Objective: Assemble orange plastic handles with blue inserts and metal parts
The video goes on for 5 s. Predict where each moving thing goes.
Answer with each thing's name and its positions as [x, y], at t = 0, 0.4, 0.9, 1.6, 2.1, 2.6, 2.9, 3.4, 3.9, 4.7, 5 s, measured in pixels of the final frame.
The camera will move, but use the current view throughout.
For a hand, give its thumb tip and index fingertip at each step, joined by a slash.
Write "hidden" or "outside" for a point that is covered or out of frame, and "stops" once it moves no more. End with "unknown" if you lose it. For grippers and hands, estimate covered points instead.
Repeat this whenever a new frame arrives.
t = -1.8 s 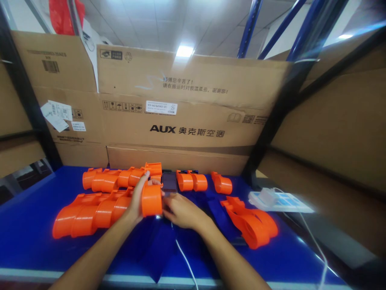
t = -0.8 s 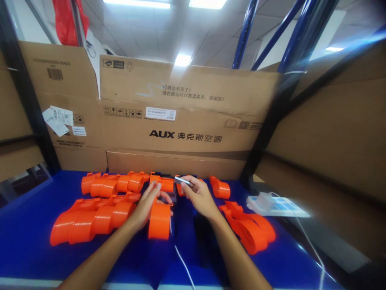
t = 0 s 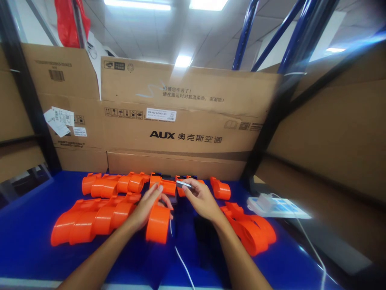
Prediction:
orange plastic handle: [160, 211] [163, 210] [162, 209] [146, 198] [149, 202] [160, 209] [167, 213] [168, 217] [161, 217] stops
small metal blade: [183, 184] [179, 179] [172, 177] [151, 169] [154, 172] [162, 176] [166, 179] hidden hidden hidden hidden
black roller: hidden hidden hidden hidden hidden [189, 202] [178, 182] [170, 185] [164, 185] stops
left hand: [164, 186]/[168, 192] [163, 187]/[164, 185] [161, 185]/[163, 186] [143, 174]/[153, 190] [146, 176]/[154, 195] unknown
right hand: [182, 186]/[180, 185] [184, 183]/[183, 177] [184, 184]/[179, 180] [184, 193]/[180, 194] [197, 214]/[193, 210] [194, 205]/[193, 203] [184, 187]/[182, 181] [181, 191]/[177, 184] [190, 187]/[188, 187] [188, 209]/[192, 205] [183, 184]/[182, 185]

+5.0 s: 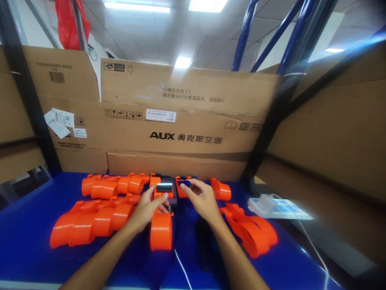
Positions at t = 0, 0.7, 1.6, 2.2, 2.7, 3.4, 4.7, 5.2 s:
orange plastic handle: [162, 219] [161, 217] [161, 218] [158, 220] [164, 225] [156, 218] [166, 217] [174, 202]
small blue plastic insert: [185, 183] [176, 189] [171, 196] [169, 197] [169, 194] [156, 185] [157, 185] [159, 188]
left hand: [167, 193]/[166, 189] [167, 192]/[165, 187] [166, 192]/[165, 188] [166, 192]/[165, 182] [172, 201]/[174, 189] [157, 185]/[165, 185] [158, 188]/[161, 185] [162, 190]/[157, 179]
right hand: [183, 184]/[182, 186] [178, 191]/[177, 192] [173, 196]/[176, 199] [178, 190]/[176, 189] [176, 189]/[176, 184] [180, 220]/[183, 212] [176, 190]/[171, 179] [182, 190]/[176, 182]

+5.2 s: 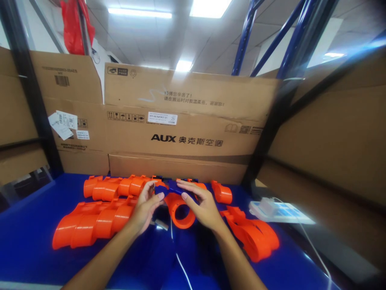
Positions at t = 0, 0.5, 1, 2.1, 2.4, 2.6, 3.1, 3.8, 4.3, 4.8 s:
orange plastic handle: [176, 205] [174, 203] [167, 195] [173, 216] [162, 190] [163, 190] [216, 178] [213, 191] [210, 192] [210, 192]
orange plastic handle: [221, 193] [221, 193] [221, 193] [221, 193] [221, 193] [221, 193] hidden hidden [226, 190] [227, 168]
black roller: hidden hidden hidden [154, 192] [139, 177] [141, 177] hidden hidden hidden hidden
blue plastic side plate: [179, 190] [175, 190] [173, 197] [169, 193] [154, 181] [154, 182] [208, 169] hidden hidden hidden
left hand: [163, 193]/[159, 181] [161, 194]/[157, 180] [162, 192]/[157, 178] [159, 196]/[158, 190] [145, 179]/[150, 181] [144, 178]/[150, 179] [149, 181]/[157, 180] [147, 181]/[156, 182] [149, 181]/[156, 183] [153, 184]/[159, 184]
right hand: [183, 193]/[178, 185] [180, 196]/[175, 183] [175, 209]/[174, 184] [182, 192]/[171, 201] [174, 211]/[175, 182] [174, 206]/[176, 185] [214, 176]/[223, 175] [215, 181]/[221, 182] [221, 190]/[224, 184] [224, 178]/[222, 174]

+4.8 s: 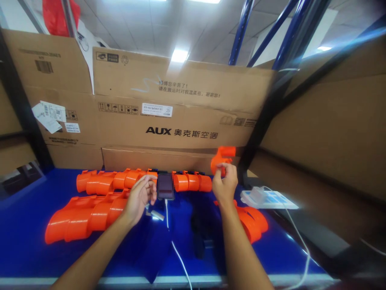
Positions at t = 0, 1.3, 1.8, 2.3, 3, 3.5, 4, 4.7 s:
orange plastic handle: [222, 160] [148, 200] [150, 202] [152, 205] [153, 206] [153, 206] [155, 210] [161, 208]
small metal blade: hidden hidden hidden hidden [178, 177] [179, 178] [177, 180] [170, 174]
left hand: [149, 177]/[155, 177] [147, 176]/[157, 190] unknown

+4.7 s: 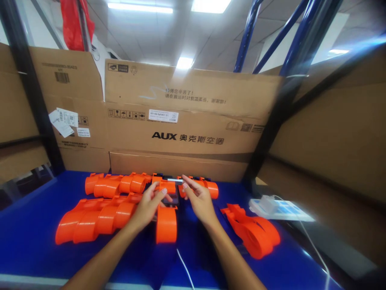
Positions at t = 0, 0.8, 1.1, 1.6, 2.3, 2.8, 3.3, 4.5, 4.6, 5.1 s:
orange plastic handle: [166, 213] [166, 215] [159, 206] [159, 208] [154, 204] [143, 197] [149, 203] [152, 205] [154, 207] [167, 217]
small metal blade: [175, 180] [169, 181] [160, 175] [162, 177] [157, 173] [148, 169] [154, 171] [155, 173] [157, 174] hidden
left hand: [165, 189]/[164, 184] [167, 190]/[165, 184] [158, 182]/[160, 187] [160, 184]/[160, 188] [154, 180]/[154, 187] [144, 174]/[147, 181] [150, 177]/[149, 186] [153, 181]/[151, 187] [155, 182]/[153, 186] [170, 196]/[168, 187]
right hand: [184, 184]/[181, 177] [181, 188]/[176, 184] [183, 207]/[183, 203] [183, 213]/[182, 203] [184, 209]/[183, 204] [161, 208]/[159, 196] [159, 206]/[160, 202] [161, 198]/[163, 199] [168, 190]/[169, 190] [177, 192]/[173, 185]

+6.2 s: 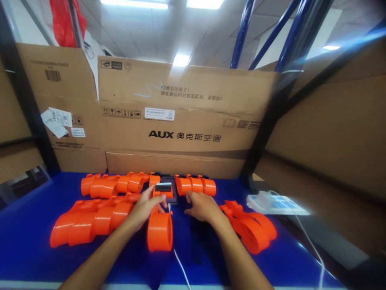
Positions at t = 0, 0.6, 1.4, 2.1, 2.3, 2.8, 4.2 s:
orange plastic handle: [160, 220] [160, 218] [160, 217] [160, 220] [159, 222] [159, 225] [168, 231]
small blue plastic insert: hidden [182, 185] [170, 193] [168, 194] [169, 195] [166, 191] [168, 198]
left hand: [166, 195]/[165, 190] [166, 192]/[165, 187] [165, 191]/[163, 188] [166, 192]/[165, 188] [166, 194]/[164, 180] [169, 197]/[173, 188] [168, 203]/[172, 191]
right hand: [188, 211]/[189, 202] [179, 185]/[173, 182] [170, 194]/[174, 197] [172, 198]/[175, 201] [177, 191]/[176, 190] [171, 191]/[175, 183] [182, 186]/[182, 186]

